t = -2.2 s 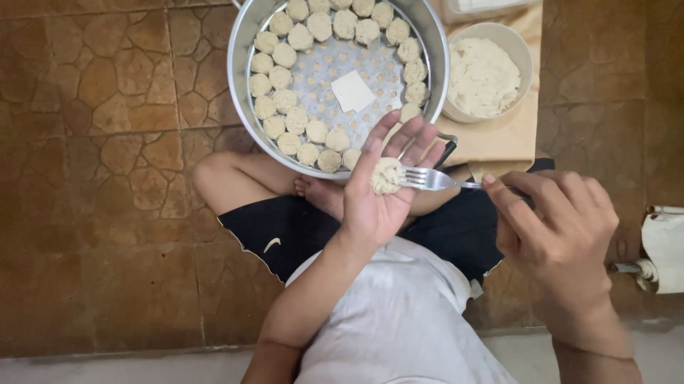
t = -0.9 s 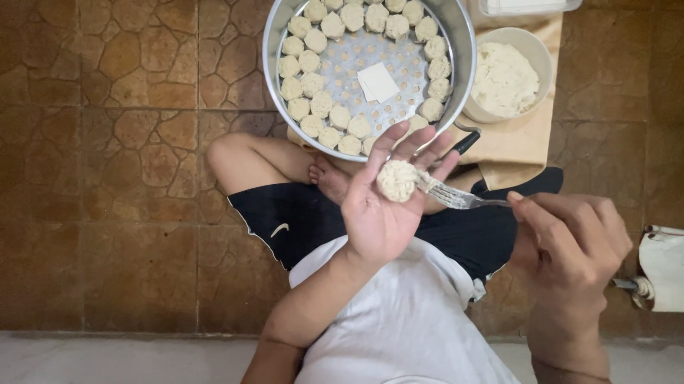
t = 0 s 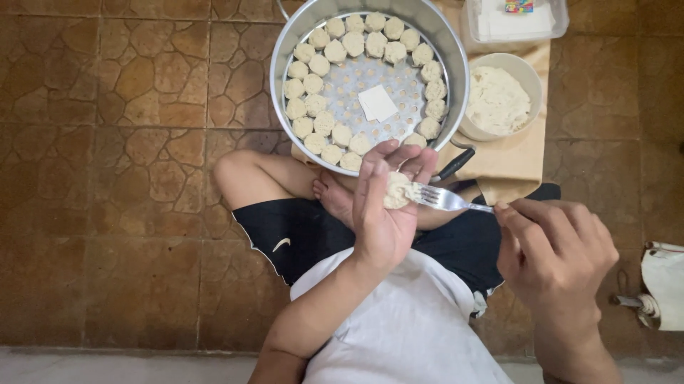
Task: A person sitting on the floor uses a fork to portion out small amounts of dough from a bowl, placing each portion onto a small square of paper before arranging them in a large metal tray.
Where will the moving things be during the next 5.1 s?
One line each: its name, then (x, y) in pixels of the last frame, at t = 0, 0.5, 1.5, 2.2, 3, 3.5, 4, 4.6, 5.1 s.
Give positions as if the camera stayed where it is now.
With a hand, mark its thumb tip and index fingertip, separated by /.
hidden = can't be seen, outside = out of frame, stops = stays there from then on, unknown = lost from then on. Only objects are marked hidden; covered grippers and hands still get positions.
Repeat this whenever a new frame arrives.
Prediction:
metal fork: (470, 206) (470, 196) (506, 218) (516, 221) (484, 231) (513, 225) (498, 225) (506, 231) (483, 224)
round dough dumpling: (395, 191) (397, 192) (404, 192) (411, 196) (415, 199) (409, 197) (416, 199) stops
left hand: (382, 165)/(395, 147) (380, 165)/(401, 141) (390, 159)/(411, 146) (404, 166)/(420, 152) (410, 167)/(426, 154) (404, 165)/(416, 148) (413, 168)/(427, 152) (406, 169)/(423, 155) (398, 166)/(424, 151)
right hand: (505, 204)/(504, 218) (516, 202)/(503, 217) (531, 222)/(529, 222) (550, 230)/(546, 225) (515, 229)/(505, 233) (540, 224)/(530, 229) (516, 223)/(519, 235) (522, 226)/(530, 246) (509, 222)/(498, 224)

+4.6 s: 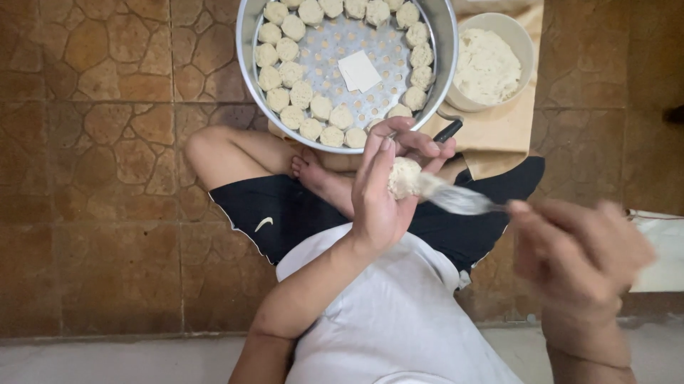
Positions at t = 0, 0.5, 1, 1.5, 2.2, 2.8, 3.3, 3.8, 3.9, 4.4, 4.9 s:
metal fork: (497, 208) (473, 201) (482, 205) (483, 208) (471, 208) (484, 215) (476, 200) (495, 196) (486, 195) (494, 196) (479, 193)
left hand: (392, 143)/(410, 128) (382, 141)/(411, 123) (384, 140)/(409, 122) (377, 135)/(406, 123) (381, 134)/(408, 124) (376, 132)/(403, 122) (369, 133)/(398, 121) (376, 133)/(403, 125) (377, 133)/(404, 126) (387, 135)/(417, 129) (374, 133)/(411, 130)
right hand: (515, 203)/(522, 224) (501, 199)/(489, 201) (521, 204)/(498, 203) (512, 207)/(497, 211) (501, 206)/(490, 209) (524, 226)/(503, 216) (505, 194)/(494, 201) (522, 191)/(513, 201) (516, 188)/(509, 202) (527, 194)/(511, 198) (505, 196)/(495, 193)

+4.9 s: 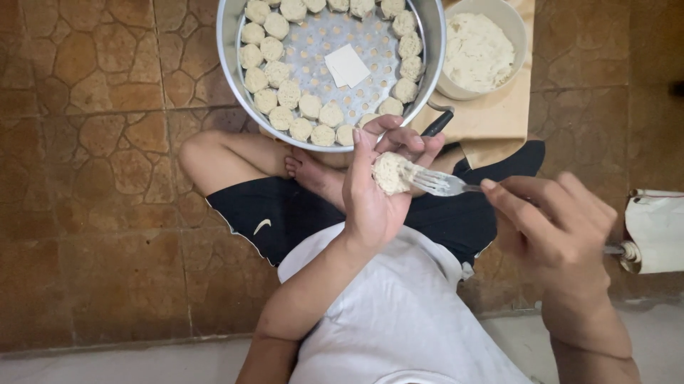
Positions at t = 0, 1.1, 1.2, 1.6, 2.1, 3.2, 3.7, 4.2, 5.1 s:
metal fork: (469, 188) (518, 86) (514, 78) (504, 72) (469, 162) (464, 172) (472, 177) (510, 77) (510, 78)
round dough dumpling: (391, 173) (375, 166) (373, 165) (370, 162) (380, 167) (381, 170) (382, 168) (372, 168) (376, 159)
left hand: (357, 132)/(396, 126) (369, 131)/(374, 107) (370, 133)/(372, 103) (362, 129)/(367, 102) (373, 134)/(379, 105) (376, 138)/(384, 112) (352, 127)/(382, 108) (351, 129)/(375, 101) (329, 119)/(378, 90)
right hand: (496, 190)/(485, 187) (543, 102)/(531, 92) (543, 98)/(524, 77) (528, 86)/(514, 72) (503, 152)/(491, 166) (492, 155)/(477, 167) (496, 174)/(485, 176) (524, 86)/(515, 75) (437, 152)/(446, 116)

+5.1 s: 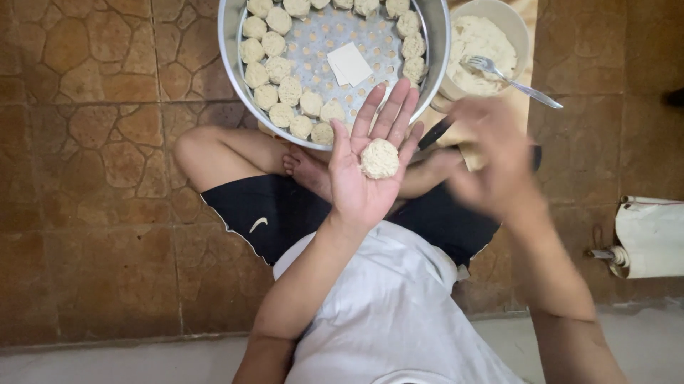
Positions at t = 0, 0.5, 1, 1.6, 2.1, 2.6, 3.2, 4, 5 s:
metal fork: (514, 83) (514, 83) (514, 83) (514, 83) (514, 83) (514, 83) (514, 83) (514, 83) (530, 69)
round dough dumpling: (379, 159) (368, 155) (374, 141) (358, 106) stops
small white square wrapper: (351, 64) (351, 64) (351, 64) (351, 64) (351, 64) (351, 64) (342, 67) (375, 101) (411, 88)
left hand: (334, 117)/(384, 89) (324, 118)/(361, 88) (312, 114)/(332, 90) (251, 68)/(264, 53) (250, 68)/(263, 52) (251, 69)/(262, 53) (251, 69)/(261, 54) (380, 86)/(394, 60) (420, 70)/(434, 59)
right hand: (442, 154)/(451, 118) (357, 180)/(350, 137) (365, 157)/(356, 121) (362, 112)/(345, 93) (359, 121)/(335, 100) (366, 64)/(355, 62) (350, 86)/(346, 56) (386, 128)/(383, 122) (570, 65)/(564, 68)

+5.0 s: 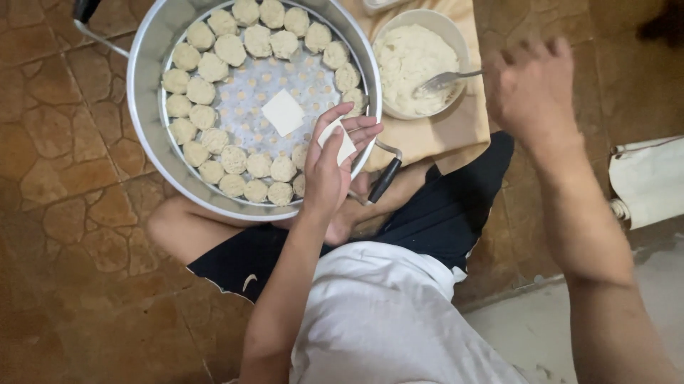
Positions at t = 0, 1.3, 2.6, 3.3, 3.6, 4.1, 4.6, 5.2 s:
metal fork: (465, 75) (448, 83) hidden (469, 74) (469, 74) (465, 75) (469, 74) (458, 99)
right hand: (502, 68)/(499, 69) (470, 37)/(480, 76) unknown

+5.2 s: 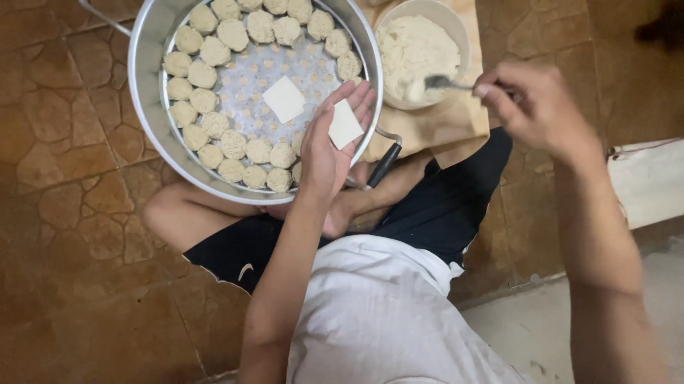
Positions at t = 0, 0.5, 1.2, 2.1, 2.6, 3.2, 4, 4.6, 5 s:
metal fork: (462, 86) (391, 146) (381, 152) (387, 162) (398, 168) (400, 174) (391, 186) (402, 179) (405, 176)
small white square wrapper: (343, 125) (349, 161) (333, 178) (345, 187) (342, 193) (339, 188) (333, 189) (329, 196) (337, 194)
left hand: (332, 107)/(353, 84) (333, 140)/(366, 113) (309, 158)/(334, 120) (325, 196)/(358, 175) (334, 207)/(356, 182) (327, 199)/(345, 188) (321, 200)/(343, 178) (319, 203)/(343, 190) (333, 205)/(353, 188)
right hand: (478, 88)/(477, 96) (407, 138)/(406, 148) (400, 148)/(405, 153) (413, 159)/(408, 161) (419, 168)/(410, 159) (419, 168)/(415, 164) (422, 164)/(419, 173) (419, 160)/(426, 163) (415, 167)/(439, 177)

